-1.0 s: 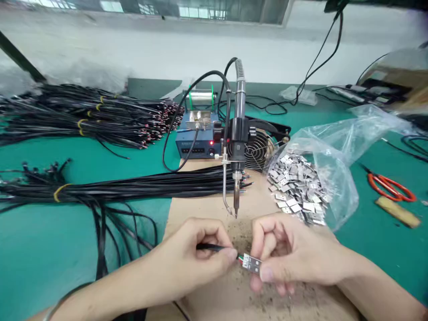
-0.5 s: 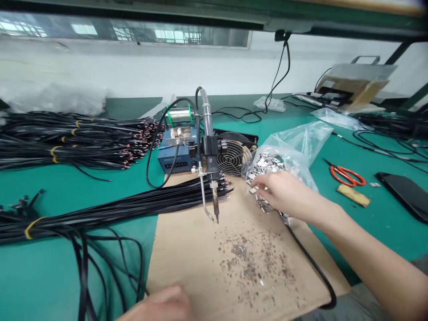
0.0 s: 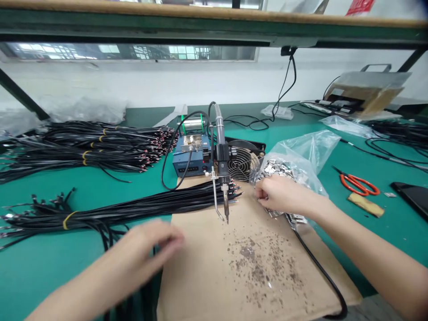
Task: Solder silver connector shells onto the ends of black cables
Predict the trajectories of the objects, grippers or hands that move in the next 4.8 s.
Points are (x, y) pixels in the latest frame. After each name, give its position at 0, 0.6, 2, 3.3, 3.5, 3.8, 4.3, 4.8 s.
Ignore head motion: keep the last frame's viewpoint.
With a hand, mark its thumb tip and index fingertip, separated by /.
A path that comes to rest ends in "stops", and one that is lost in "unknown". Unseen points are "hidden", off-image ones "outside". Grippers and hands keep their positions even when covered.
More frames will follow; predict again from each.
black flat cable: hidden hidden (198, 302) (189, 280) (187, 279) (210, 267) (200, 320) outside
silver connector shell: (258, 193) (282, 213) (272, 265) (226, 271) (223, 270) (228, 280) (221, 313) (223, 316)
left hand: (174, 228)/(174, 232) (157, 206)/(155, 208) (184, 312)/outside (219, 264)/(210, 285) (218, 261)/(208, 284) (213, 260)/(195, 286) (205, 320)/outside outside
right hand: (268, 196)/(263, 200) (285, 211)/(283, 219) (253, 260)/(258, 275) (218, 267)/(230, 275) (218, 261)/(229, 281) (222, 281)/(224, 285) (212, 310)/outside outside

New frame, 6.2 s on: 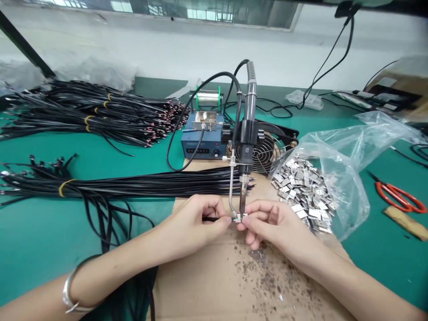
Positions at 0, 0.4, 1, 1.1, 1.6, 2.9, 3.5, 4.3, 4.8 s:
right hand: (236, 224)/(241, 218) (239, 218)/(242, 218) (237, 223)/(241, 216) (237, 223)/(241, 216) (237, 221)/(240, 215) (240, 221)/(241, 216) (242, 218)/(241, 215) (240, 219)/(239, 217) (240, 225)/(242, 219)

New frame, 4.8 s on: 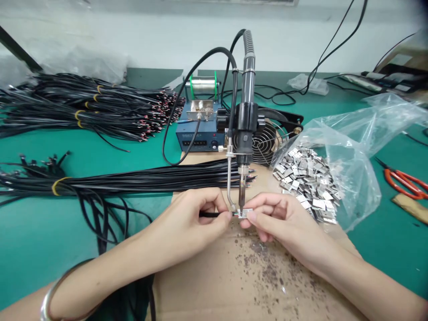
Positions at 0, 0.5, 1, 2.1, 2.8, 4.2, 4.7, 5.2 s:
black flat cable: (209, 215) (208, 215) (209, 215) (209, 217) (208, 216) (210, 221) (200, 292) hidden
silver connector shell: (245, 213) (246, 215) (244, 215) (245, 217) (244, 217) (245, 221) outside hidden
left hand: (230, 214)/(225, 223) (231, 217)/(226, 226) (229, 216)/(225, 226) (233, 215)/(232, 227) (234, 212)/(231, 227) (234, 217)/(231, 231) (225, 283)/(217, 302) (173, 211)/(171, 211)
right hand: (239, 219)/(242, 213) (242, 217)/(242, 214) (240, 221)/(242, 213) (240, 223)/(241, 215) (240, 224)/(242, 216) (240, 227)/(240, 224) (276, 262)/(265, 251) (285, 183)/(287, 190)

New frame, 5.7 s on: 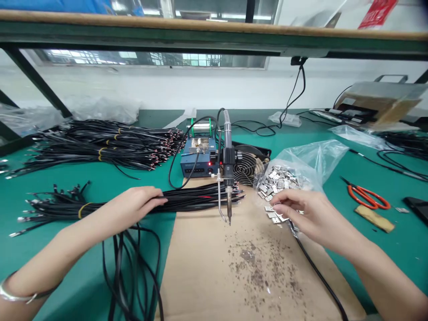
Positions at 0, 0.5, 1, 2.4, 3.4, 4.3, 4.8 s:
black flat cable: (167, 196) (188, 222) (228, 273) (207, 227) stops
silver connector shell: (274, 208) (296, 234) hidden (231, 225) stops
right hand: (276, 203)/(270, 208) (293, 239)/(290, 236) (232, 274)/(237, 278) (225, 228)/(232, 226) (230, 223)/(231, 222) stops

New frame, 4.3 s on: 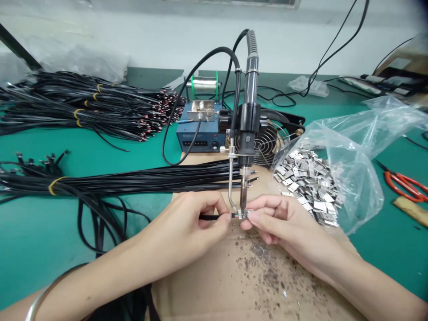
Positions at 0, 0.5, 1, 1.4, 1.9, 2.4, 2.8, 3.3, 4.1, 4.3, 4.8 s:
right hand: (245, 214)/(243, 213) (244, 214)/(242, 213) (239, 221)/(241, 215) (240, 220)/(242, 215) (240, 220)/(242, 214) (246, 220)/(244, 217) (242, 224)/(244, 218) stops

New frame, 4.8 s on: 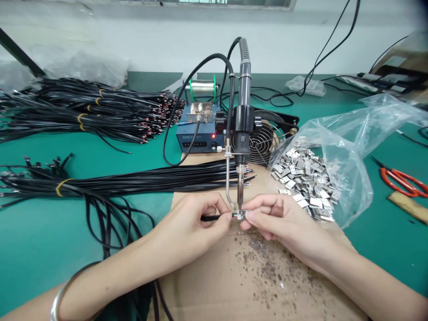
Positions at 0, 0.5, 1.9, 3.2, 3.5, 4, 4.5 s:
black flat cable: (210, 218) (211, 228) (209, 227) (207, 217) stops
silver connector shell: (243, 215) (246, 233) (244, 229) (245, 214) stops
left hand: (230, 216)/(229, 229) (232, 228)/(229, 244) (231, 229)/(228, 243) (233, 214)/(229, 229) stops
right hand: (238, 218)/(239, 213) (242, 221)/(242, 231) (240, 234)/(242, 234) (243, 214)/(240, 213) (239, 216)/(240, 213) (243, 215)/(241, 215) (238, 221)/(241, 216)

